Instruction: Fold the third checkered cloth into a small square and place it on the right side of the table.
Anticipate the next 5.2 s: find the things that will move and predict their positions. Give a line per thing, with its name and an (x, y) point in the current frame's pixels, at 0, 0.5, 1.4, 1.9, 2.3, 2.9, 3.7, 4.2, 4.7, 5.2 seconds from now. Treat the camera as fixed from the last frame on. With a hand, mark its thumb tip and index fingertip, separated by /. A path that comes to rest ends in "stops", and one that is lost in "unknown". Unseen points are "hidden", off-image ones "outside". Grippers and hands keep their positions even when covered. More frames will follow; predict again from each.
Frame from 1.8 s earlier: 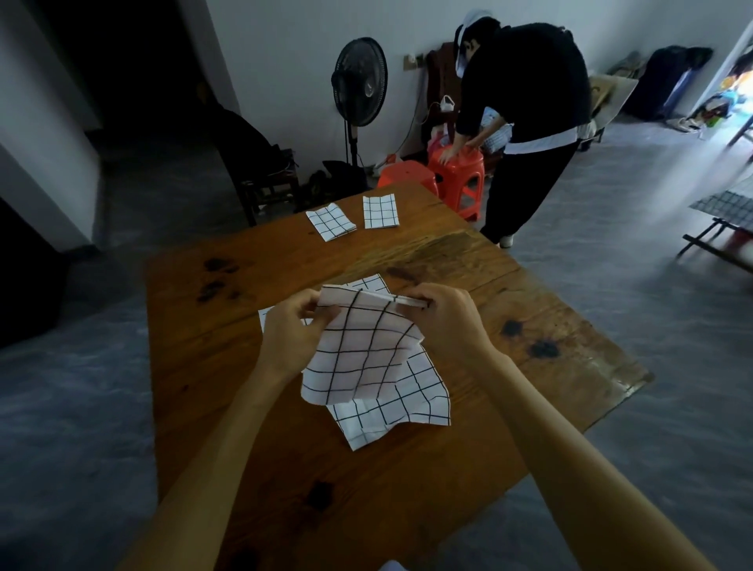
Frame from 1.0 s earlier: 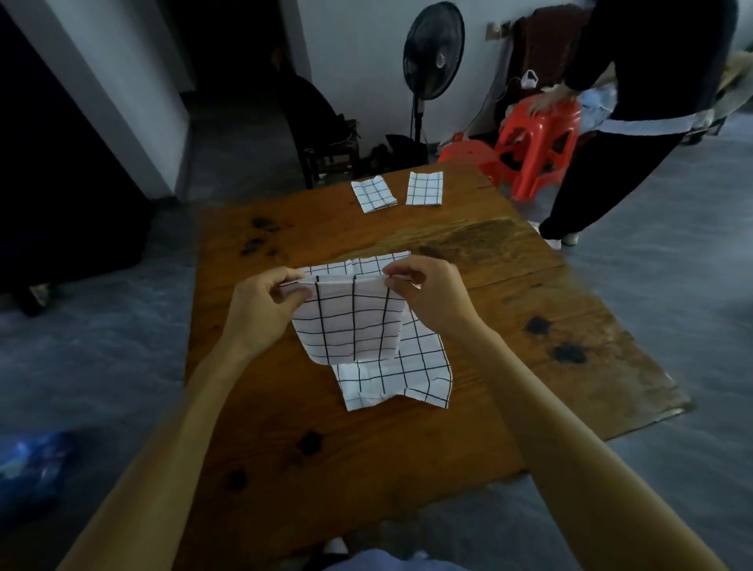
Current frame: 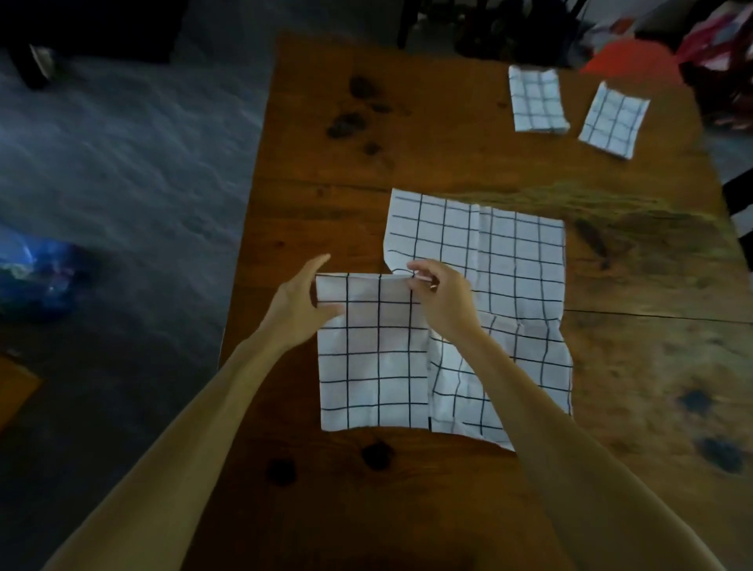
white checkered cloth: (374, 350) (369, 344) (371, 380) (363, 378) (366, 377) (354, 387) (447, 394) (512, 447) (562, 451) (545, 439)
left hand: (347, 308)/(328, 252) (346, 325)/(321, 254) (309, 346)/(332, 339) (332, 349)/(332, 327) (332, 343)/(330, 327) (343, 343)/(341, 341) (413, 358)/(406, 323) (470, 387)/(475, 351) (555, 404)/(549, 337) (580, 398)/(577, 377)
right hand: (414, 277)/(406, 265) (408, 281)/(403, 259) (420, 349)/(403, 342) (357, 388)/(371, 342) (375, 375)/(396, 336) (365, 357)/(360, 332) (486, 343)/(478, 346) (604, 379)/(574, 407) (627, 393)/(617, 460) (582, 378)/(558, 379)

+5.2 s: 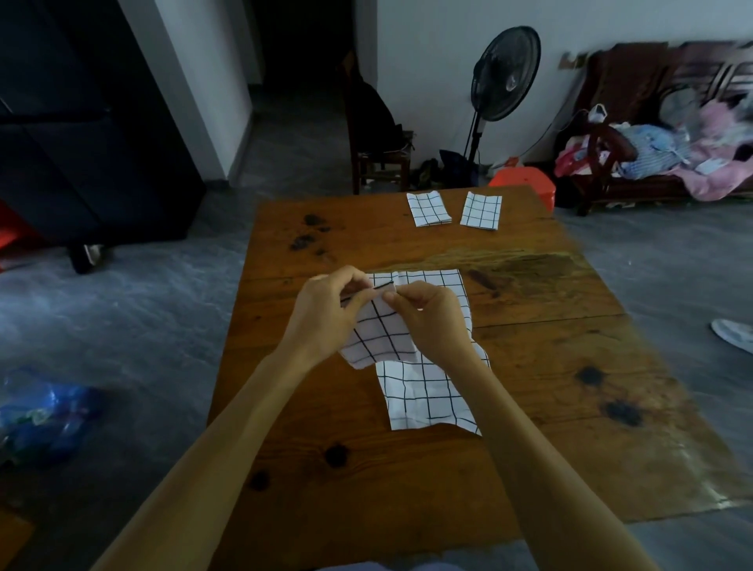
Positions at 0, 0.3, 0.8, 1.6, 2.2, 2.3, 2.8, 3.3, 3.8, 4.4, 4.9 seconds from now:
white checkered cloth: (379, 330) (373, 335) (360, 325) (361, 342) (361, 342) (366, 346) (386, 337) (345, 402) (145, 478) outside (66, 309)
left hand: (376, 293)/(374, 285) (373, 283)/(377, 285) (346, 269)/(349, 270) (358, 281)/(359, 281) (361, 296)/(362, 296) (369, 300)/(368, 300) (371, 335)/(362, 319) (319, 395)/(309, 387) (76, 492)/(71, 466) outside (2, 292)/(6, 285)
right hand: (388, 293)/(385, 303) (368, 290)/(369, 296) (403, 324)/(409, 339) (384, 312)/(386, 328) (417, 337)/(408, 326) (389, 329)/(380, 307) (417, 313)/(410, 325) (371, 391)/(369, 379) (149, 475)/(150, 460) outside (66, 295)/(77, 289)

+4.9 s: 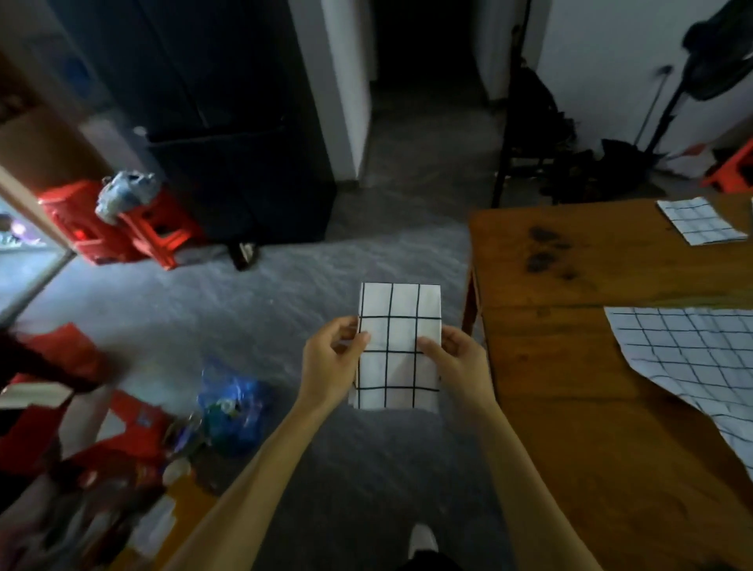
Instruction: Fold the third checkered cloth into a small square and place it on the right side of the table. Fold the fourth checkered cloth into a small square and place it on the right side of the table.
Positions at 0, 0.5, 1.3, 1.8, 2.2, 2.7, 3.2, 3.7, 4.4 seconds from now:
white checkered cloth: (398, 346) (425, 252) (438, 164) (511, 143) (565, 183) (609, 226) (612, 221) stops
left hand: (367, 331)/(364, 321) (401, 223)/(399, 217) (423, 134)/(425, 129) (512, 110)/(516, 106) (585, 150)/(590, 149) (640, 203)/(646, 206) (639, 207)/(643, 216) (580, 156)/(592, 180) (531, 351)/(565, 378)
right hand: (420, 336)/(421, 328) (440, 239)/(441, 238) (443, 148)/(441, 155) (519, 133)/(515, 137) (565, 174)/(560, 180) (600, 215)/(591, 221) (603, 214)/(603, 226) (557, 187)/(567, 203) (449, 164)/(471, 184)

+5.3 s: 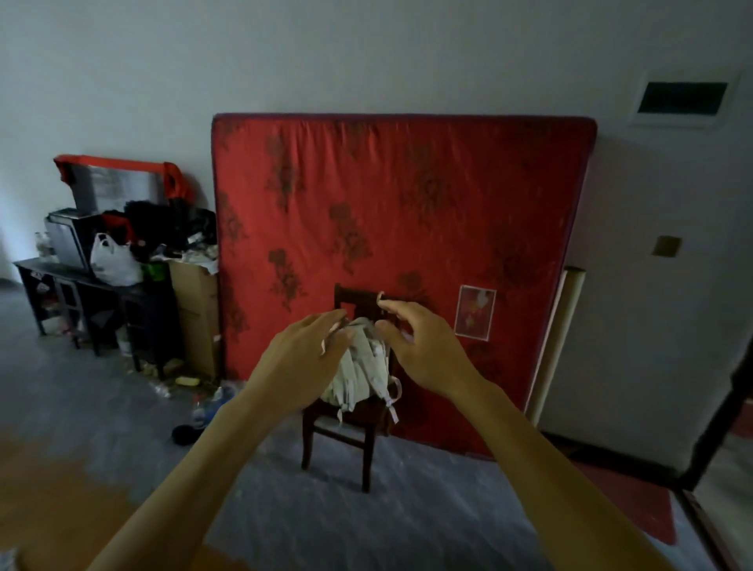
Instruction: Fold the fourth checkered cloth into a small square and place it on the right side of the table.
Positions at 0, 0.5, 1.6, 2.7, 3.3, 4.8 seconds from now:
left hand: (348, 330)/(344, 309) (390, 246)/(370, 241) (150, 297)/(124, 307) (68, 513)/(38, 547) outside outside
right hand: (376, 320)/(378, 299) (398, 249)/(392, 236) (157, 286)/(140, 279) (62, 494)/(28, 515) outside outside

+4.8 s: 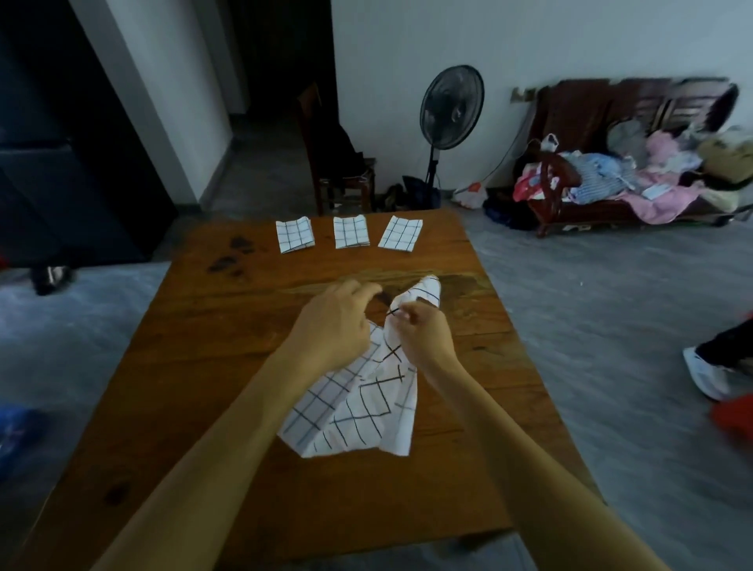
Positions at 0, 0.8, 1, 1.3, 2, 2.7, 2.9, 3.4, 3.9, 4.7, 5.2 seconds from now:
white checkered cloth: (365, 389) (358, 364) (345, 339) (350, 278) (291, 267) (325, 406) (333, 438) (330, 430) (329, 426) (336, 429) (336, 429)
left hand: (365, 310)/(383, 278) (329, 276)/(330, 276) (311, 252)/(310, 256) (285, 184)/(286, 190) (239, 240)/(240, 240) (241, 481)/(262, 478) (245, 490)/(260, 488) (260, 393)/(270, 388) (319, 418)/(313, 404) (299, 467)/(287, 437) (318, 445)/(302, 418)
right hand: (399, 313)/(391, 309) (385, 310)/(388, 322) (386, 267)/(390, 275) (382, 185)/(376, 184) (362, 244)/(366, 235) (412, 460)/(403, 458) (420, 464)/(407, 457) (383, 375)/(388, 383) (339, 432)/(345, 413) (347, 445)/(357, 414) (341, 444)/(347, 416)

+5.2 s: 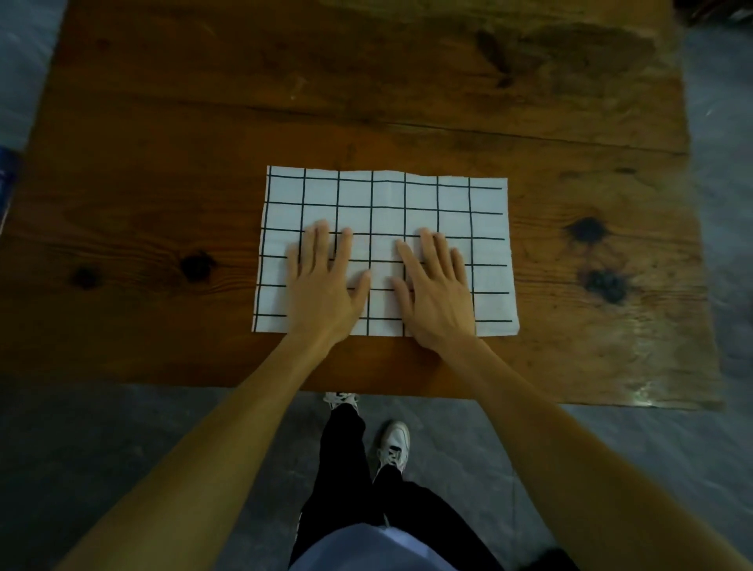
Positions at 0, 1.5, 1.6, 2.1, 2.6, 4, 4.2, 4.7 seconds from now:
white checkered cloth: (386, 252) (386, 252) (386, 252) (386, 252) (386, 252) (386, 257) (382, 257) (433, 285)
left hand: (364, 270)/(341, 229) (346, 269)/(319, 231) (346, 271)/(320, 233) (352, 327)/(345, 293) (332, 356)/(302, 315) (361, 324)/(364, 311) (370, 318)/(367, 313) (417, 263)/(418, 205)
right hand: (397, 276)/(407, 238) (423, 262)/(428, 229) (451, 269)/(456, 236) (385, 339)/(379, 312) (453, 364)/(461, 319) (400, 318)/(401, 305) (408, 306)/(407, 292) (493, 240)/(462, 226)

